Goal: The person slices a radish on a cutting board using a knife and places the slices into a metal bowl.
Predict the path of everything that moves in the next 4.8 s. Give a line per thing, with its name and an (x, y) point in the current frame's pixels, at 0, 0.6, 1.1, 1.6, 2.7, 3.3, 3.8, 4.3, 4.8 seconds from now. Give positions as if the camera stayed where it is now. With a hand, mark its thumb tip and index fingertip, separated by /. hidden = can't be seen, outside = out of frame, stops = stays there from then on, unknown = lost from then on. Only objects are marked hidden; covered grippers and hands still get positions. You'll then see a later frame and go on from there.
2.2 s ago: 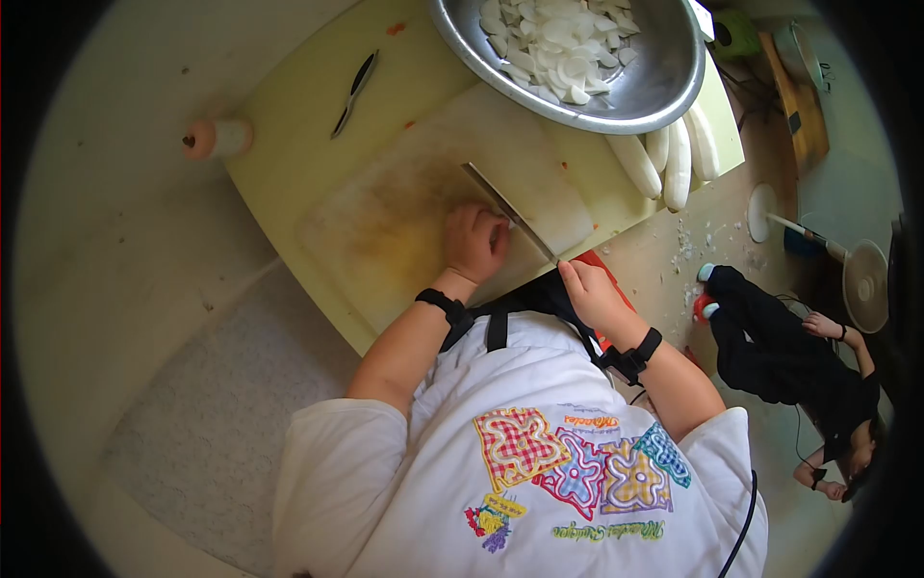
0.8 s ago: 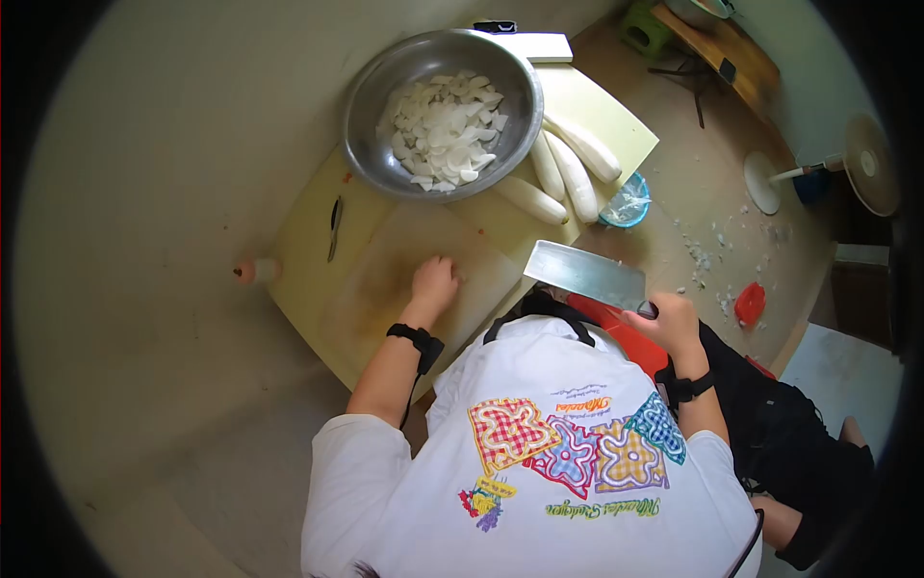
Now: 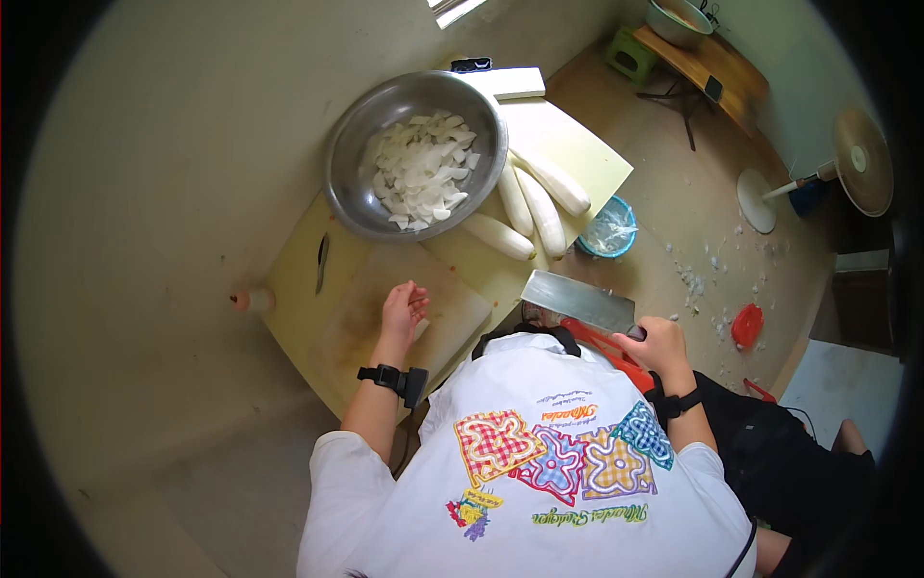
steel cleaver: (583, 303) (529, 305) (443, 320) (433, 325) (430, 324) (416, 319) (411, 323) (437, 351) (475, 340)
thin radish slice: hidden hidden hidden hidden hidden hidden (409, 315) (424, 330) (464, 311)
left hand: (408, 281)/(413, 285) (426, 333)/(410, 324) (420, 349)/(411, 337) (422, 345)/(416, 328) (423, 334)/(417, 329) (423, 334)/(414, 328) (405, 332)/(396, 324) (384, 323)/(378, 304) (462, 323)/(461, 314)
right hand: (616, 338)/(643, 338) (568, 333)/(598, 330) (491, 342)/(514, 355) (478, 347)/(501, 361) (471, 345)/(492, 363) (444, 339)/(467, 352) (439, 347)/(469, 352) (490, 370)/(500, 356) (536, 365)/(548, 349)

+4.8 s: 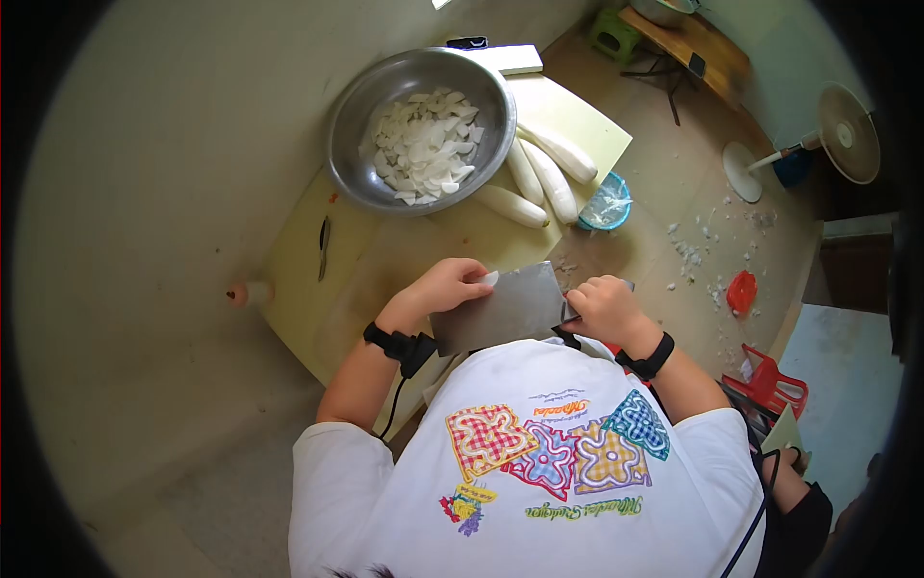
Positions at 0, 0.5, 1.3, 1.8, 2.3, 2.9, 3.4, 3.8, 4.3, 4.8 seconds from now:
steel cleaver: (505, 306) (530, 292) (474, 292) (445, 294) (442, 294) (442, 295) (435, 298) (426, 292) (409, 290) (457, 279)
white radish chunk: (440, 310) (439, 309) (424, 304) (418, 304) (417, 301) (421, 300) (423, 300) (421, 297) (423, 304) (420, 296)
left hand: (489, 291)/(485, 283) (413, 223)/(407, 213) (441, 312)/(425, 301) (434, 313)/(423, 300) (433, 306)/(426, 298) (437, 304)/(429, 295) (439, 306)/(433, 297) (438, 304)/(431, 296) (443, 307)/(432, 294) (435, 294)/(426, 283)
right hand: (568, 326)/(580, 308) (593, 310)/(608, 295) (529, 315)/(552, 318) (498, 312)/(516, 321) (491, 315)/(507, 327) (489, 314)/(511, 325) (479, 317)/(507, 329) (464, 308)/(494, 321) (444, 307)/(473, 317) (485, 309)/(504, 305)

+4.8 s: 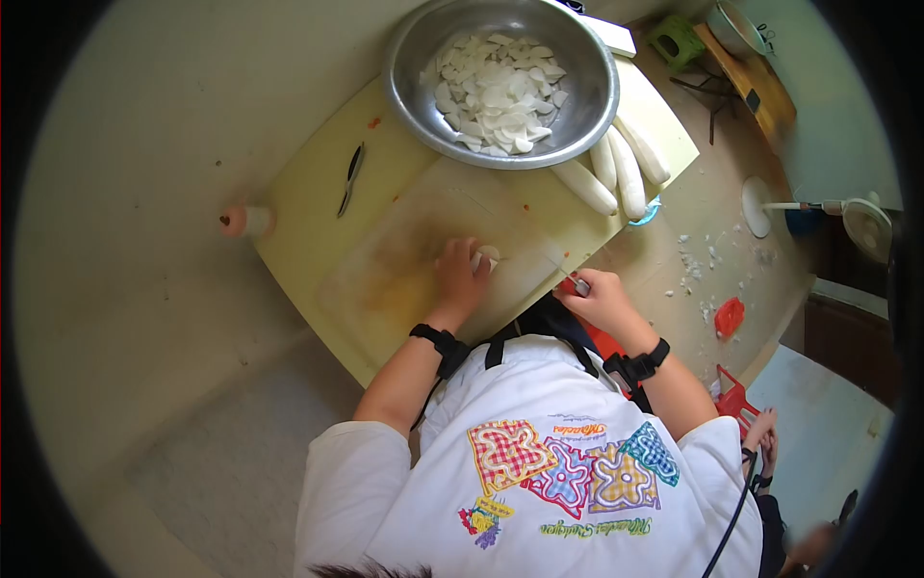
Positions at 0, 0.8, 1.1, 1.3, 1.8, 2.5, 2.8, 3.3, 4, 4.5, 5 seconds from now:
steel cleaver: (528, 253) (575, 276) (564, 283) (554, 280) (521, 285) (519, 262) (502, 271) (498, 274) (496, 272) (494, 271) (482, 263)
thin radish slice: (491, 253) (455, 195) hidden hidden hidden hidden hidden hidden hidden hidden hidden
left hand: (486, 260)/(477, 246) (454, 195)/(444, 197) (422, 134)/(433, 117) (436, 214)/(450, 219) (452, 297)/(469, 283) (487, 285)/(478, 273) (482, 280)/(476, 269) stops
right hand: (557, 294)/(573, 292) (641, 316)/(656, 314) (634, 317)/(649, 313) (627, 312)/(643, 309) (602, 298)/(614, 287) (572, 322)/(586, 329) (553, 315)/(566, 319) (551, 311)/(559, 315) (549, 312)/(558, 316) (550, 311)/(557, 315) (539, 300)/(545, 304)

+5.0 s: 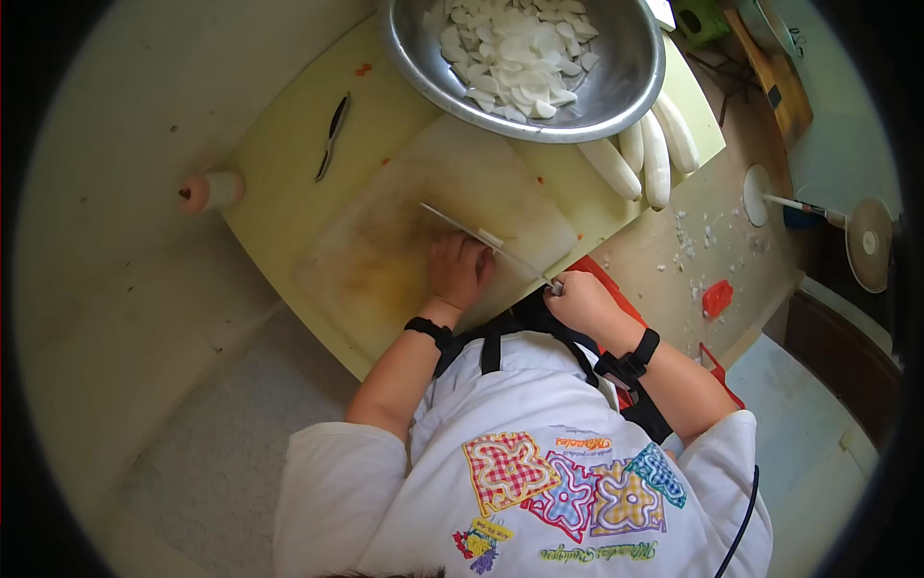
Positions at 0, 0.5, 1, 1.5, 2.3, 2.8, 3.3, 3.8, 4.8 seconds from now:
steel cleaver: (488, 244) (517, 262) (489, 240) (485, 234) (598, 304) (639, 294) (613, 260) (561, 245) (501, 247)
white radish chunk: (485, 251) (481, 247) (477, 251) (487, 257) (494, 260) (499, 262) (499, 262) (487, 259) (465, 239)
thin radish slice: (489, 237) (489, 237) (477, 226) (503, 237) (556, 260) (589, 130) hidden hidden hidden
left hand: (486, 255)/(483, 246) (487, 254)/(482, 246) (485, 253)/(482, 246) (483, 255)/(479, 247) (584, 296)/(563, 250) (645, 156)/(625, 158) (446, 205)/(440, 201) (489, 273)/(471, 250) (472, 252)/(460, 232)
right hand: (551, 293)/(555, 296) (578, 323)/(584, 326) (546, 290)/(550, 292) (544, 285)/(548, 282) (676, 298)/(687, 296) (702, 295)/(712, 293) (672, 288)/(678, 284) (618, 301)/(625, 301) (572, 290)/(579, 287)

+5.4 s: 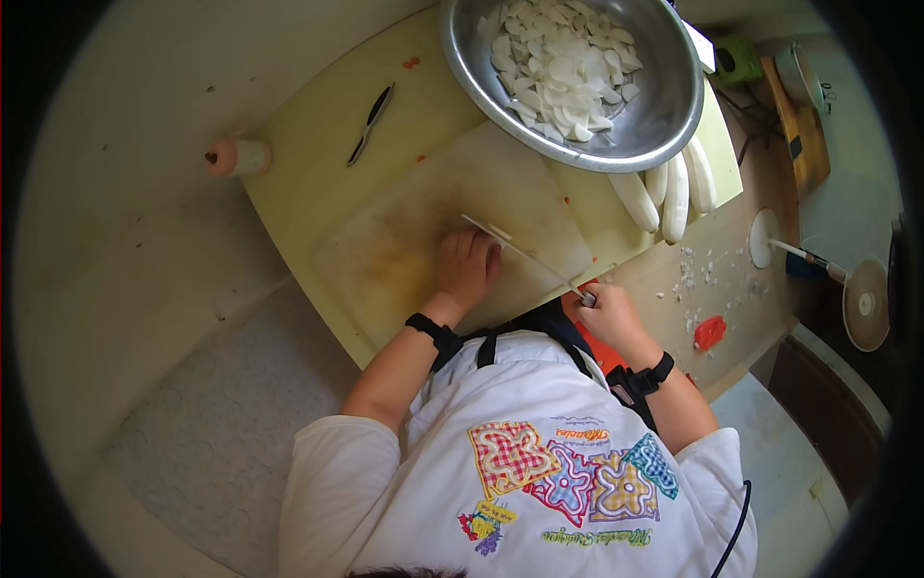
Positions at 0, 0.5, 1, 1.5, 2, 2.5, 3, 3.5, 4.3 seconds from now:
steel cleaver: (523, 253) (522, 252) (521, 245) (523, 247) (516, 245) (522, 247) (510, 233) (569, 266) (633, 300)
white radish chunk: (495, 241) (496, 239) (496, 237) (493, 239) (495, 241) (494, 241) (497, 248) (515, 262) (555, 292)
thin radish slice: (500, 231) (500, 231) hidden hidden hidden hidden hidden (533, 228) (600, 216)
left hand: (495, 250)/(491, 236) (496, 249)/(490, 239) (495, 248)/(494, 239) (495, 248)/(492, 240) (497, 249)/(493, 240) (496, 250)/(493, 241) (492, 251)/(490, 240) (504, 255)/(481, 219) (639, 255)/(629, 249)
right hand: (580, 306)/(579, 300) (582, 304)/(583, 302) (579, 300)/(584, 303) (578, 301)/(585, 305) (573, 300)/(578, 304) (572, 302)/(575, 303) (566, 288)/(571, 287) (634, 303)/(648, 295) (684, 320)/(698, 312)

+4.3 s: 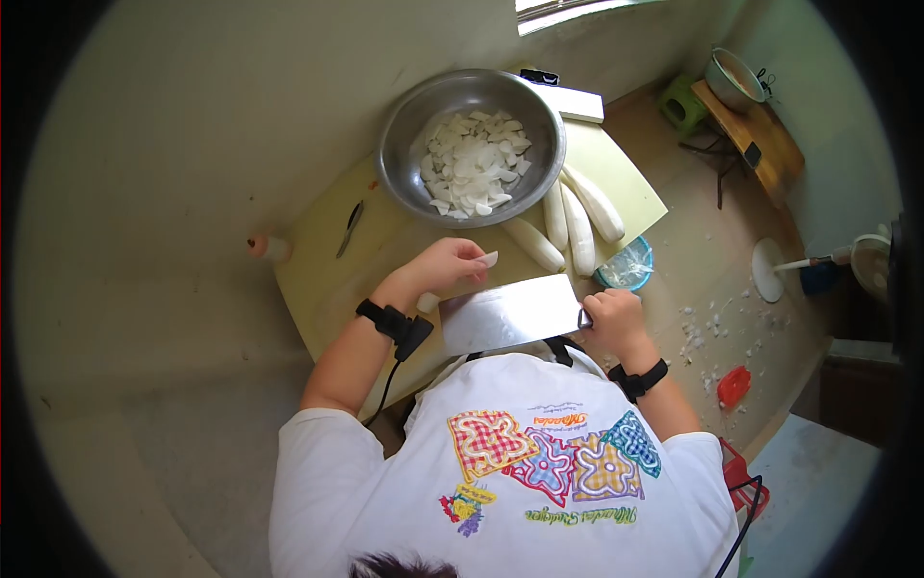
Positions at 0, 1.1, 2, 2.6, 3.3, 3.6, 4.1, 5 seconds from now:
steel cleaver: (514, 312) (459, 304) (451, 308) (449, 311) (441, 303) (442, 304) (432, 300) (424, 292)
left hand: (489, 266)/(489, 267) (419, 325)/(415, 318) (423, 309)/(422, 298) (422, 305)/(420, 298) (423, 303)/(421, 298) (423, 304)/(421, 299) (424, 307)/(421, 297) (419, 307)/(413, 298)
right hand: (581, 325)/(588, 311) (505, 339)/(523, 339) (487, 336)/(506, 342) (484, 338)/(501, 344) (477, 328)/(489, 334) (479, 330)/(491, 335) (466, 321)/(480, 329) (459, 315)/(473, 320)

